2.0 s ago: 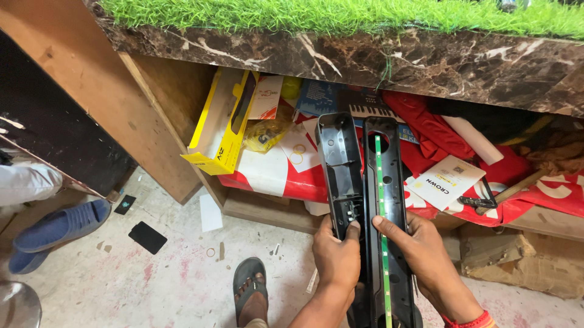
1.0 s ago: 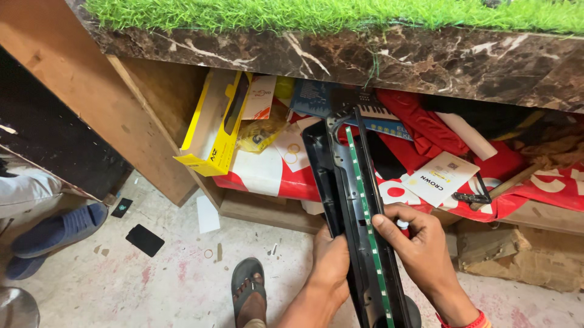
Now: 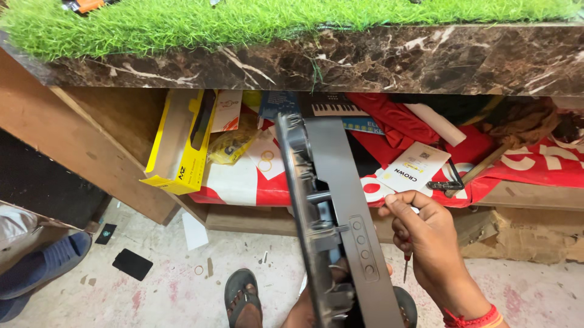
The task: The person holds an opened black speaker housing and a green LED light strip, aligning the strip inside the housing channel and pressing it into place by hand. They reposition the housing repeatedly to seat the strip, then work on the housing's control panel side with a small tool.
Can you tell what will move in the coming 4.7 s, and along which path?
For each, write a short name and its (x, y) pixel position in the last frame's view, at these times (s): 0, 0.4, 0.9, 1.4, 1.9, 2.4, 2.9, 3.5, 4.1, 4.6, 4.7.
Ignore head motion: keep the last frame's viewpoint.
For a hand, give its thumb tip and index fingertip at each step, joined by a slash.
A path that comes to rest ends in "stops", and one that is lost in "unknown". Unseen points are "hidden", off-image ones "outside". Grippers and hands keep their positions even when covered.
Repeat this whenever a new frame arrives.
black speaker housing shell: (358, 237) (326, 241) (291, 239) stops
black speaker panel with green LED strip: (312, 237) (267, 248) (227, 251) (223, 255) (221, 256) (231, 255) (231, 255) (237, 252) stops
small red screwdriver with white cap: (408, 248) (404, 248) (423, 255) (422, 311) (417, 323) hidden hidden hidden hidden hidden hidden
left hand: (348, 247)/(367, 238) (319, 260)/(367, 255) (319, 265)/(365, 269) (329, 274)/(371, 285) (313, 276)/(351, 293) (310, 279)/(333, 303) (311, 283)/(336, 296) (321, 283)/(347, 296) (315, 280)/(339, 293) (310, 278)/(333, 291) (309, 278)/(332, 291)
right hand: (395, 201)/(391, 209) (384, 204)/(381, 217) (390, 229)/(398, 236) (374, 280)/(393, 286) (357, 296)/(386, 296) (347, 312)/(366, 299) (336, 312)/(351, 289) (332, 311)/(338, 282) (334, 307)/(342, 281) (340, 296)/(343, 278) (336, 284)/(337, 273)

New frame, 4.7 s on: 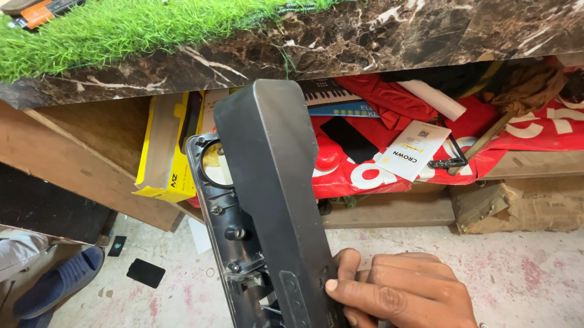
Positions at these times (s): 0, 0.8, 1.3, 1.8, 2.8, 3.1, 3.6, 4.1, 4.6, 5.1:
black speaker housing shell: (287, 237) (274, 238) (277, 238) (279, 238) (285, 238) (283, 237) (276, 246) (273, 247) (285, 246) (285, 245)
left hand: (310, 276)/(335, 287) (299, 277)/(323, 286) (292, 278)/(316, 285) (286, 277)/(310, 284) (275, 265)/(295, 268) (307, 255)/(330, 260) (317, 254)/(338, 257) (324, 255)/(345, 258) (328, 256)/(349, 258) (331, 257)/(352, 257)
right hand: (334, 282)/(332, 272) (324, 317)/(323, 285) (327, 318)/(326, 284) (339, 310)/(358, 303) (338, 298)/(366, 307) (339, 305)/(364, 309) outside/(327, 317) outside/(319, 306) (341, 325)/(326, 299) (348, 318)/(363, 310)

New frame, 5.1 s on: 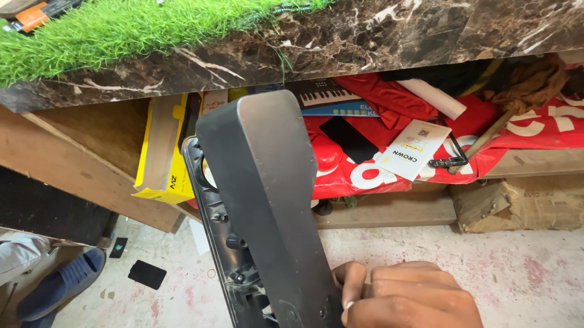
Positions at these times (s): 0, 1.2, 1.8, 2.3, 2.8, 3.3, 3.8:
black speaker housing shell: (285, 246) (289, 246) (331, 237) (359, 228) (343, 210) (326, 193) (330, 178)
black speaker panel with green LED strip: (236, 266) (241, 266) (273, 257) (295, 259) (337, 256) (340, 241) (333, 232)
small red screwdriver with white cap: hidden (404, 315) (414, 296) (432, 255) (394, 249) (397, 237) (403, 241)
left hand: (331, 258)/(352, 258) (342, 258)/(363, 256) (356, 248)/(373, 243) (366, 241)/(381, 234) (351, 233)/(351, 229) (323, 218)/(328, 213) (322, 212)/(325, 206)
right hand: (348, 320)/(362, 312) (362, 282)/(359, 290) (379, 262)/(377, 259) (399, 234)/(396, 228) (357, 250)/(355, 240) (358, 239)/(355, 233) (364, 249)/(360, 225)

